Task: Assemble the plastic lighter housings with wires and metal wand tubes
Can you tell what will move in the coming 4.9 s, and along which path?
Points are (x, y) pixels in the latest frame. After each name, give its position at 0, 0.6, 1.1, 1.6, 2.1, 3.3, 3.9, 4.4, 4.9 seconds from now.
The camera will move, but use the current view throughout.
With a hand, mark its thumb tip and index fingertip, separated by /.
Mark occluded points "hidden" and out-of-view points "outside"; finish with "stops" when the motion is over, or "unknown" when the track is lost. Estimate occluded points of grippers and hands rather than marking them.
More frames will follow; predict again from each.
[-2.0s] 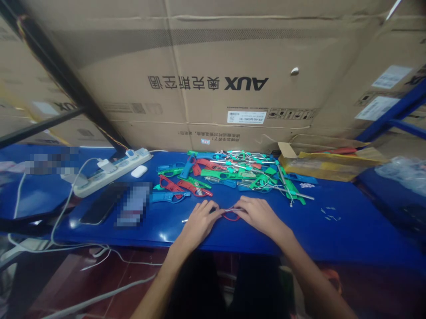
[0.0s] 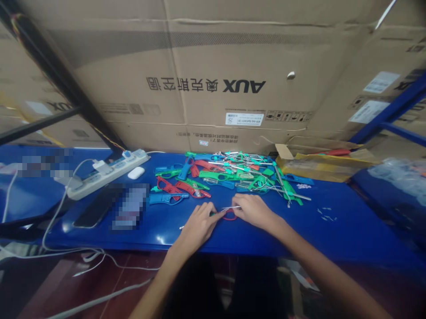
left hand: (217, 218)/(229, 210) (219, 218)/(227, 210) (218, 218)/(227, 212) (216, 218)/(225, 212) (218, 221)/(230, 212) (220, 224)/(231, 214) (222, 227)/(229, 216) (221, 225)/(228, 216) (220, 222)/(227, 216)
right hand: (236, 209)/(235, 211) (238, 209)/(235, 210) (238, 206)/(235, 208) (233, 214)/(230, 210) (235, 213)/(234, 212) (235, 205)/(231, 205) (234, 204)/(232, 203) (235, 219)/(231, 218) (234, 218)/(230, 217)

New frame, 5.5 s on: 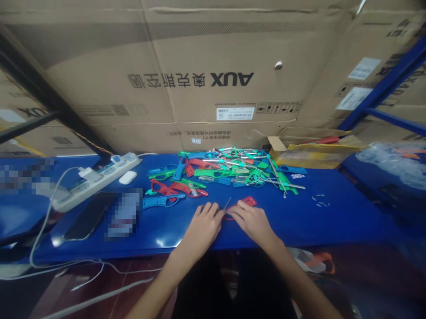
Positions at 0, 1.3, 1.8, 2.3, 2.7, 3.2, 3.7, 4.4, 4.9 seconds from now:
small green plastic trigger: hidden hidden hidden hidden hidden (227, 198) (231, 212) stops
thin metal pick tool: hidden hidden (291, 235) (270, 220) (283, 217) hidden hidden hidden (256, 228)
left hand: (219, 219)/(224, 213) (220, 215)/(221, 199) (212, 207)/(208, 193) (220, 176)/(218, 174) (228, 166)/(225, 166) (223, 197)/(228, 196) (230, 212)/(227, 214) stops

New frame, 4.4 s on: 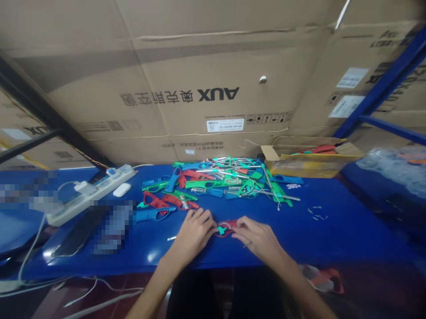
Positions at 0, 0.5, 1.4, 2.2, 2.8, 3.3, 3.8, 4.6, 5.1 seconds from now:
thin metal pick tool: hidden (247, 246) (245, 244) (239, 246) stops
left hand: (217, 229)/(215, 229) (219, 226)/(217, 228) (216, 226)/(222, 224) (210, 231)/(209, 220) (208, 233)/(210, 230) (210, 231)/(213, 227) (210, 231)/(213, 229) (210, 230)/(215, 227) (209, 228)/(215, 226)
right hand: (235, 235)/(235, 233) (236, 236)/(233, 232) (235, 232)/(234, 230) (245, 234)/(224, 228) stops

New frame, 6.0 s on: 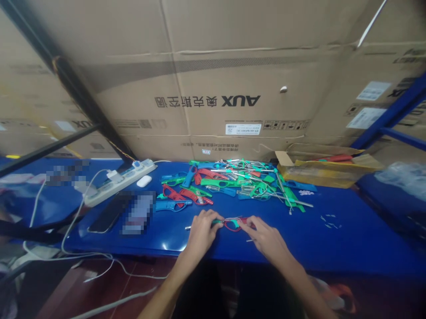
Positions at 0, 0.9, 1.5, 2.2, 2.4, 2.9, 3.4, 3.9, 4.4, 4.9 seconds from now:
thin metal pick tool: (250, 240) hidden hidden (327, 189) (321, 188) (319, 186) (274, 224) (273, 224) hidden hidden
small piezo igniter with wire: hidden hidden hidden (240, 192) (237, 207) (236, 216) (239, 232) (231, 222) (225, 223) (221, 227)
left hand: (221, 223)/(224, 222) (218, 226)/(221, 214) (241, 194)/(243, 188) (239, 195)/(240, 195) (238, 211)/(237, 210) (238, 216)/(233, 216) (241, 237)/(242, 230) (232, 225)/(234, 220) (226, 223)/(227, 219) (230, 226)/(228, 221)
right hand: (255, 229)/(237, 222) (245, 228)/(241, 213) (268, 215)/(260, 209) (315, 192)/(314, 194) (314, 192)/(313, 195) (317, 193)/(318, 196) (255, 220)/(256, 227) (251, 222)/(251, 224) (246, 217)/(244, 221) (243, 230)/(243, 219)

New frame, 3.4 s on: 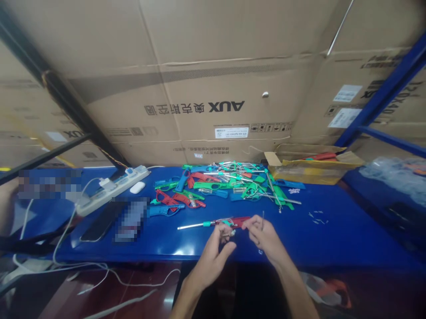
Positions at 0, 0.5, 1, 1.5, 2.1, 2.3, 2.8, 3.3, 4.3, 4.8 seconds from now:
red lighter housing with metal wand: (235, 222) (235, 222) (229, 224) (230, 225) (226, 228) (226, 229) (226, 228) (228, 228) (222, 217) (224, 215)
small green plastic trigger: (228, 223) (228, 223) (227, 224) (227, 226) (226, 228) (225, 228) (226, 229) (225, 229) (217, 213) (218, 213)
small piezo igniter with wire: (229, 233) (221, 223) (216, 225) (212, 229) hidden hidden hidden (210, 237) hidden hidden
left hand: (231, 238)/(233, 230) (222, 227)/(225, 222) (216, 225)/(218, 221) (220, 227)/(219, 222) (224, 236)/(223, 226) (223, 235)/(221, 233) (222, 235)/(220, 235) (217, 235)/(215, 219) (203, 215)/(206, 226) (202, 208)/(208, 217)
right hand: (244, 220)/(247, 227) (241, 222)/(241, 224) (236, 217)/(235, 222) (235, 231)/(234, 220) (234, 228)/(228, 228) (232, 226)/(231, 230) (233, 226)/(237, 231) (237, 234)/(234, 219) (220, 224)/(220, 216) (225, 222)/(223, 213)

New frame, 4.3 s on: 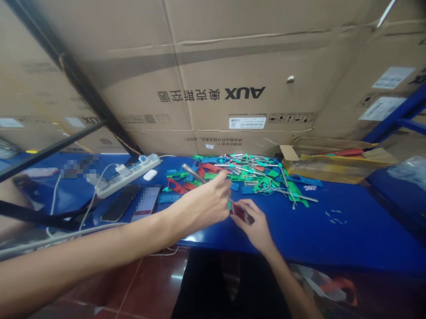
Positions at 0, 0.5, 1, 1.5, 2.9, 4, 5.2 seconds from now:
red lighter housing with metal wand: (235, 209) (236, 208) (238, 220) (238, 221) (239, 219) (238, 208) (239, 208)
small green plastic trigger: (230, 206) (231, 205) (235, 219) (236, 221) (237, 218) (236, 206) (238, 206)
thin metal pick tool: hidden hidden hidden (251, 216) (269, 214) (251, 211) (250, 211)
left hand: (216, 206)/(220, 218) (215, 199)/(220, 209) (216, 222)/(223, 216) (216, 225)/(223, 215) (223, 217)/(225, 217) (229, 213)/(227, 212) (229, 212)/(228, 211)
right hand: (232, 216)/(232, 208) (237, 214)/(234, 206) (260, 215)/(255, 217) (261, 215)/(263, 222) (250, 212)/(252, 213) (236, 208)/(236, 213) (237, 210)/(236, 214)

